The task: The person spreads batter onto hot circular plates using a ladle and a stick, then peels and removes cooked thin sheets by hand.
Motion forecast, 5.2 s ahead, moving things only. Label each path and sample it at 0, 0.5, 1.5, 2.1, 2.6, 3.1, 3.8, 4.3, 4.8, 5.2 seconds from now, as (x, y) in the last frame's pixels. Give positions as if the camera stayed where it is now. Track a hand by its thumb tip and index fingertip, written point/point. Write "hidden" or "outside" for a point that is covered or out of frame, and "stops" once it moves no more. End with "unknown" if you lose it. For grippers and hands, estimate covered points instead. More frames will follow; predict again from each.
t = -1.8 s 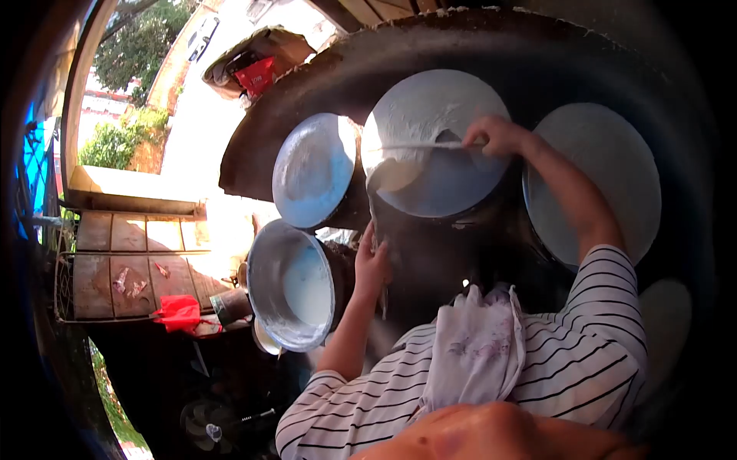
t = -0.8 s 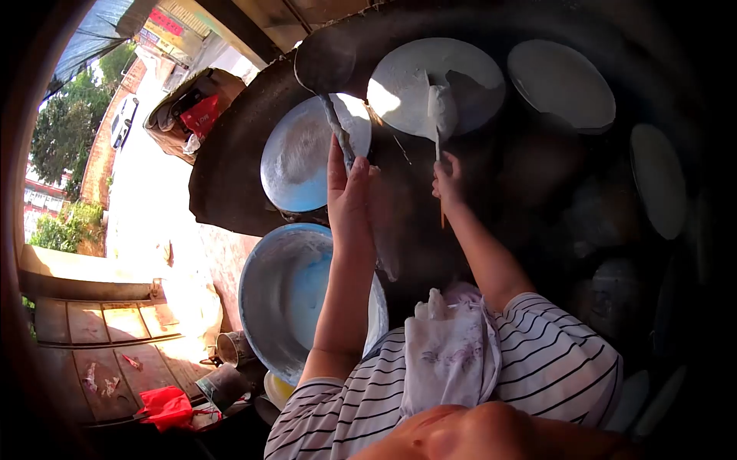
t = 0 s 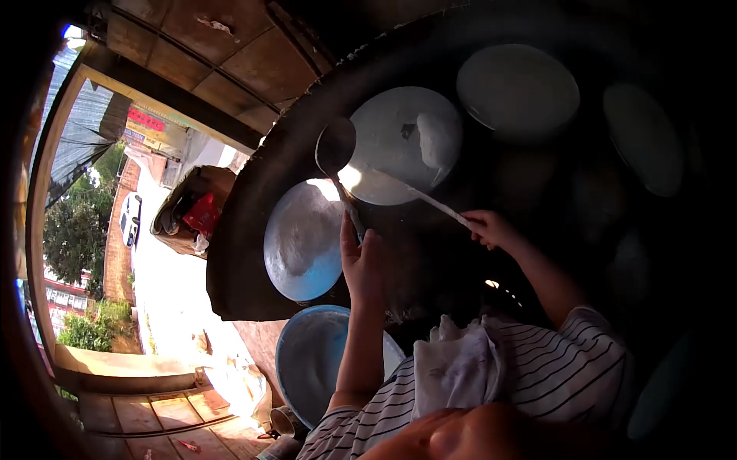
metal ladle: (347, 201) (396, 126) (395, 160) (288, 198) (312, 238) (297, 224) (280, 247) (230, 336) (234, 288) (237, 278)
long flat spreading stick: (428, 199) (453, 134) (449, 162) (397, 196) (356, 211) (337, 214) (311, 223) (303, 224) (285, 242) (284, 237)
left hand: (370, 227)/(348, 205) (412, 142)/(394, 133) (401, 154)/(403, 160) (278, 190)/(282, 210) (308, 235)/(308, 249) (301, 227)/(297, 216) (284, 248)/(276, 239) (201, 306)/(206, 320) (235, 292)/(228, 284) (245, 279)/(235, 276)
right hand: (469, 194)/(463, 188) (485, 150)/(477, 144) (473, 188)/(468, 187) (427, 216)/(416, 203) (380, 250)/(379, 234) (364, 246)/(352, 232) (337, 245)/(328, 239) (332, 230)/(323, 224) (319, 241)/(308, 241) (316, 226)/(307, 228)

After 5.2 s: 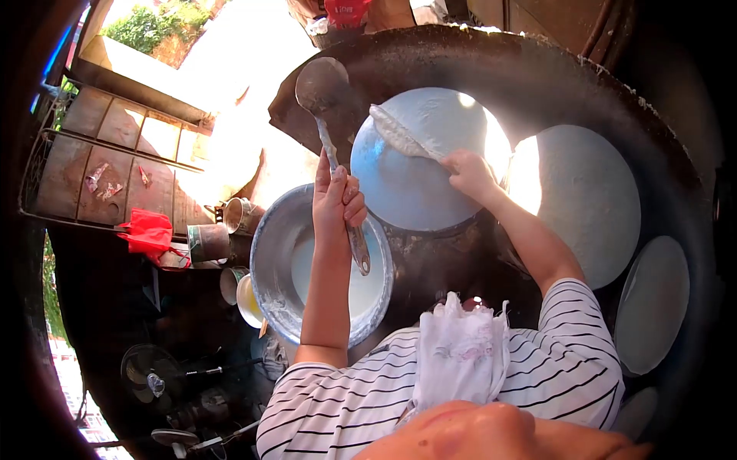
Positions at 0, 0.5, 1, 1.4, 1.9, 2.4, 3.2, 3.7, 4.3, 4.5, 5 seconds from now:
metal ladle: (330, 155) (322, 178) (324, 208) (353, 207) (250, 263) (258, 273) (407, 223) (407, 208) (403, 259) (408, 346) hidden
long flat spreading stick: (417, 141) (413, 162) (448, 160) (426, 183) (348, 214) (389, 244) (472, 231) (481, 221) (483, 203) (427, 297) outside
left hand: (339, 170)/(330, 146) (335, 195)/(321, 174) (336, 219)/(322, 200) (361, 217)/(352, 198) (258, 274)/(248, 243) (263, 291)/(258, 260) (408, 246)/(408, 209) (409, 194)/(402, 213) (402, 249)/(385, 268) (401, 339)/(376, 358) unknown
right hand: (455, 173)/(446, 163) (466, 176)/(452, 165) (504, 168)/(486, 161) (486, 203)/(474, 196) (349, 224)/(355, 218) (386, 261)/(393, 249) (480, 256)/(483, 240) (496, 251)/(495, 240) (475, 257)/(483, 241) (431, 323)/(438, 305) outside

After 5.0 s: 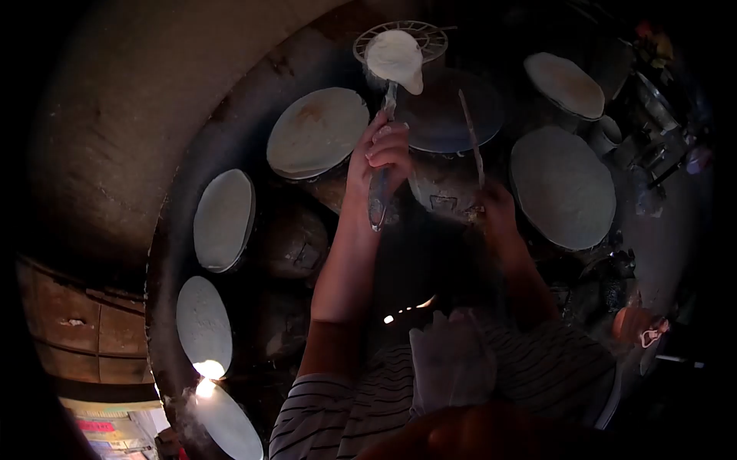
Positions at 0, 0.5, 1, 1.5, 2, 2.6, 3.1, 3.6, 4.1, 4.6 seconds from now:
metal ladle: (388, 115) (474, 95) (438, 82) (417, 77) (391, 82) (412, 116) (427, 140) (424, 149) (411, 134) (341, 99)
long flat spreading stick: (474, 147) (498, 112) (478, 112) (467, 85) (467, 87) (457, 92) (438, 100) (444, 106) (485, 115) (382, 133)
left hand: (380, 113)/(375, 133) (477, 93)/(477, 92) (436, 88)/(440, 83) (419, 83)/(422, 74) (394, 93)/(392, 80) (414, 134)/(407, 117) (428, 166)/(420, 154) (433, 171)/(422, 160) (418, 145)/(413, 136) (348, 119)/(339, 98)
right hand: (479, 192)/(482, 177) (486, 149)/(495, 136) (461, 147)/(463, 138) (479, 119)/(476, 109) (482, 119)/(479, 112) (485, 97)/(478, 92) (479, 111)/(472, 107) (489, 107)/(479, 102) (522, 136)/(512, 127) (387, 154)/(390, 150)

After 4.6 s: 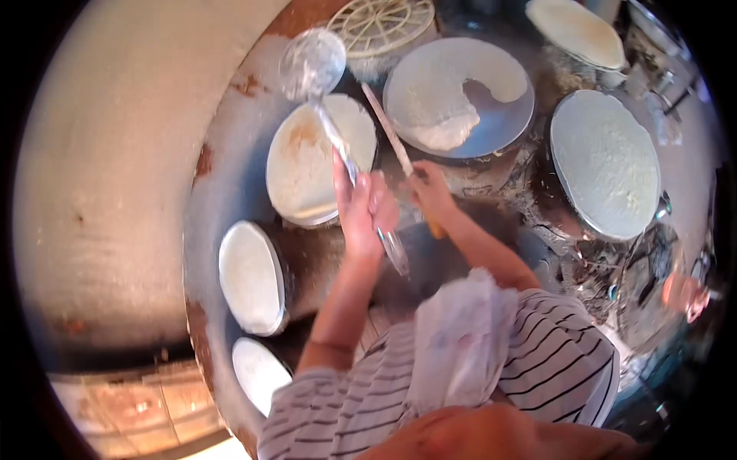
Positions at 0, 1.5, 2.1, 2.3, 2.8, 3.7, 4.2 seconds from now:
metal ladle: (341, 147) (484, 85) (465, 71) (460, 87) (477, 118) (382, 190) outside
long flat spreading stick: (398, 149) (514, 68) (533, 95) (522, 78) (509, 137) (514, 127) (354, 370)
left hand: (361, 177)/(336, 145) (504, 123)/(475, 90) (474, 71)/(469, 63) (458, 83)/(456, 90) (475, 112)/(476, 118) (423, 179)/(426, 194) outside
right hand: (412, 175)/(414, 167) (543, 102)/(537, 94) (560, 141)/(552, 127) (553, 119)/(544, 106) (535, 174)/(527, 169) (552, 156)/(539, 145) (412, 350)/(393, 344)

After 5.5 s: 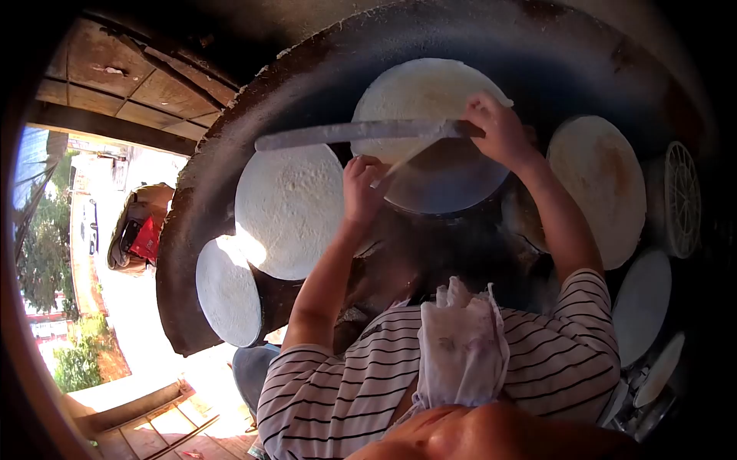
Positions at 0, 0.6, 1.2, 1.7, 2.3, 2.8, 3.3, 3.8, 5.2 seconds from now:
metal ladle: hidden hidden hidden hidden hidden hidden hidden (299, 380) (294, 403)
long flat spreading stick: (368, 131) (664, 216) (651, 237) (687, 246) hidden (645, 413) (602, 402) (458, 340) (299, 389)
thin round pale sheet: (428, 109) (629, 175) (625, 205) (684, 203) (679, 378) (661, 376) (663, 369) hidden hidden
thin round browned sheet: (599, 190) (599, 190) (631, 185) (656, 180) hidden hidden hidden hidden hidden
left hand: (390, 177)/(386, 166) (584, 191)/(598, 193) (587, 231)/(597, 232) (706, 202)/(711, 200) unknown
right hand: (472, 133)/(465, 120) (648, 240)/(647, 233) (631, 275)/(629, 269) (692, 242)/(682, 231) (646, 409)/(638, 421) (643, 400)/(641, 403) (654, 369)/(649, 370) (467, 384)/(475, 391) (312, 395)/(307, 386)

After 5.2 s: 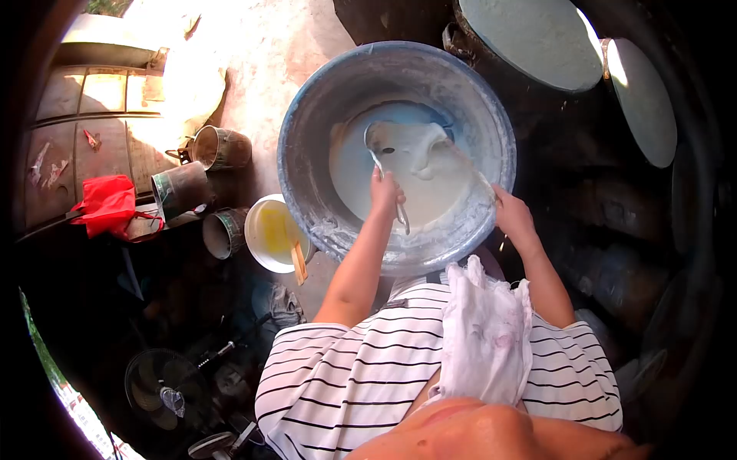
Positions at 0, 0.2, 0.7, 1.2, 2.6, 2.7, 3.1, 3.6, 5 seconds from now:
metal ladle: (382, 172) (387, 135) (436, 179) outside (700, 258) (697, 255) (698, 207) (701, 189) (693, 192)
long flat spreading stick: (474, 172) (471, 159) (472, 202) (656, 280) (678, 268) (676, 261) (697, 254) (698, 236) (702, 196)
left hand: (398, 175)/(388, 165) (402, 151)/(391, 135) (435, 177)/(432, 195) unknown
right hand: (500, 200)/(494, 183) (493, 192)/(488, 175) (495, 234)/(487, 217) (630, 335)/(637, 283) (666, 273)/(670, 269) (665, 264)/(668, 263) (683, 257)/(689, 258) (682, 245)/(685, 240) (693, 219)/(694, 211)

